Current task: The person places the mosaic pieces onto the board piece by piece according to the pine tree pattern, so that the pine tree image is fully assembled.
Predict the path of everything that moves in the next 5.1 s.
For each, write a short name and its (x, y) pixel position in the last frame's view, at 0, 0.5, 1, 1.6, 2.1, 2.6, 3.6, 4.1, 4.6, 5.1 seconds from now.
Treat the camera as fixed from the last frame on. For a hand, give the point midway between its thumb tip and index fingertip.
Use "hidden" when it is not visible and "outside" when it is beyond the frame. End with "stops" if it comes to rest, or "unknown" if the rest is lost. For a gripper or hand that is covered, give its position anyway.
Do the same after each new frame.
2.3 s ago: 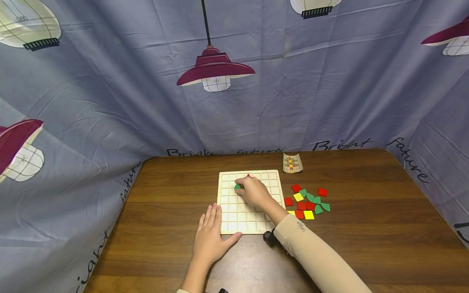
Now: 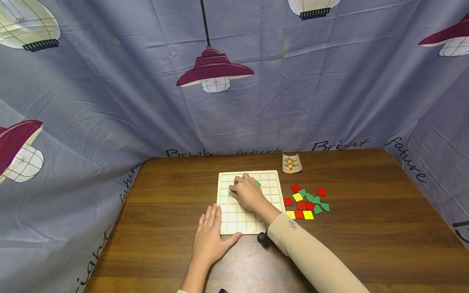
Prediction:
right hand: (234, 192) (234, 193) (235, 194) (235, 194) (239, 194) (263, 189) (323, 191) stops

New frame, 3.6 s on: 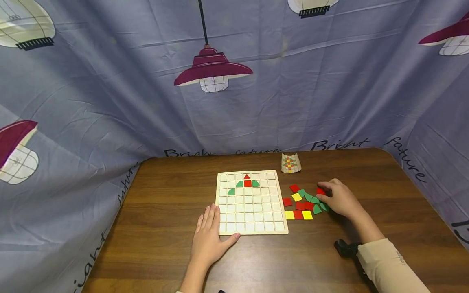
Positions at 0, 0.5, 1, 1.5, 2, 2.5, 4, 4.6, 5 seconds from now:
red square tile: (320, 191) (320, 192) (322, 193) (321, 191) (292, 179) (252, 187) (239, 192) stops
right hand: (322, 190) (325, 192) (325, 195) (324, 192) (295, 181) (255, 187) (242, 193) stops

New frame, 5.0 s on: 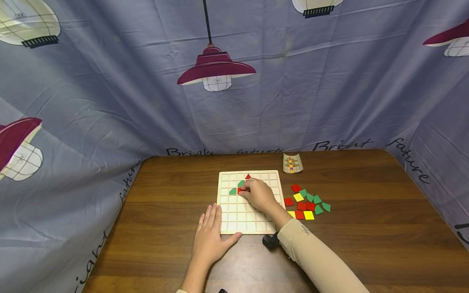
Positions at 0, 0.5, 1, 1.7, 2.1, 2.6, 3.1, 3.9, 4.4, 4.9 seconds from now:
yellow square tile: (298, 197) (298, 197) (298, 197) (298, 197) (298, 197) (297, 197) (297, 197) (260, 188) (249, 190) (249, 190)
right hand: (244, 194) (247, 193) (273, 191) (305, 197) (302, 199) (303, 199) (302, 197) (265, 188) (253, 191) (253, 191)

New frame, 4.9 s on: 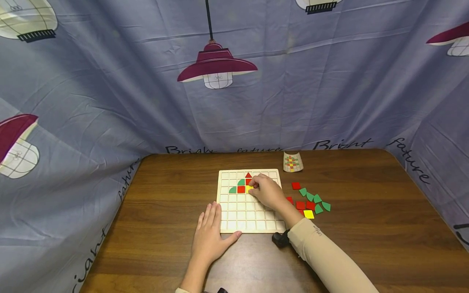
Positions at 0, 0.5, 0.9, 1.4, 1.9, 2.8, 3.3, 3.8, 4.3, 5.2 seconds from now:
red square tile: (296, 186) (296, 186) (296, 186) (296, 186) (296, 186) (296, 186) (297, 187) (295, 185) (273, 185) (258, 188)
right hand: (253, 190) (254, 192) (254, 192) (254, 193) (257, 193) (299, 187) (300, 189) (298, 187) (276, 187) (262, 192)

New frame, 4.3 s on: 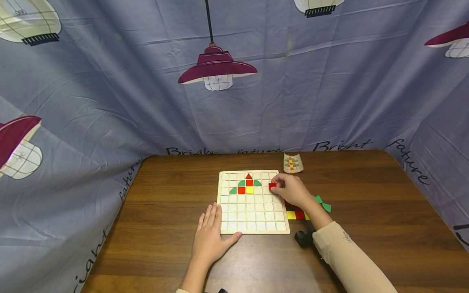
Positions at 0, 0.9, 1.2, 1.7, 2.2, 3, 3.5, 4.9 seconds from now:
red square tile: (273, 186) (258, 189) stops
green quarter-circle tile: (303, 194) (303, 194) (303, 194) (303, 194) (303, 194) (303, 195) (300, 195) (267, 189)
right hand: (276, 187) (262, 193) (261, 193) (261, 194) (266, 194) (305, 196) (302, 197) (268, 190)

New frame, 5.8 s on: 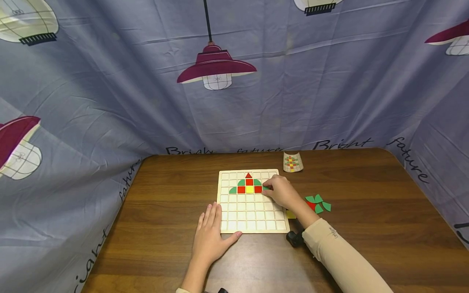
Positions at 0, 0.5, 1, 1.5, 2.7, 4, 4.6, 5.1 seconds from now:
green quarter-circle tile: (318, 199) (318, 199) (318, 199) (318, 199) (320, 197) (297, 187) (254, 195) (242, 197)
right hand: (266, 190) (267, 191) (268, 193) (282, 191) (320, 197) (301, 187) (258, 195) (245, 198)

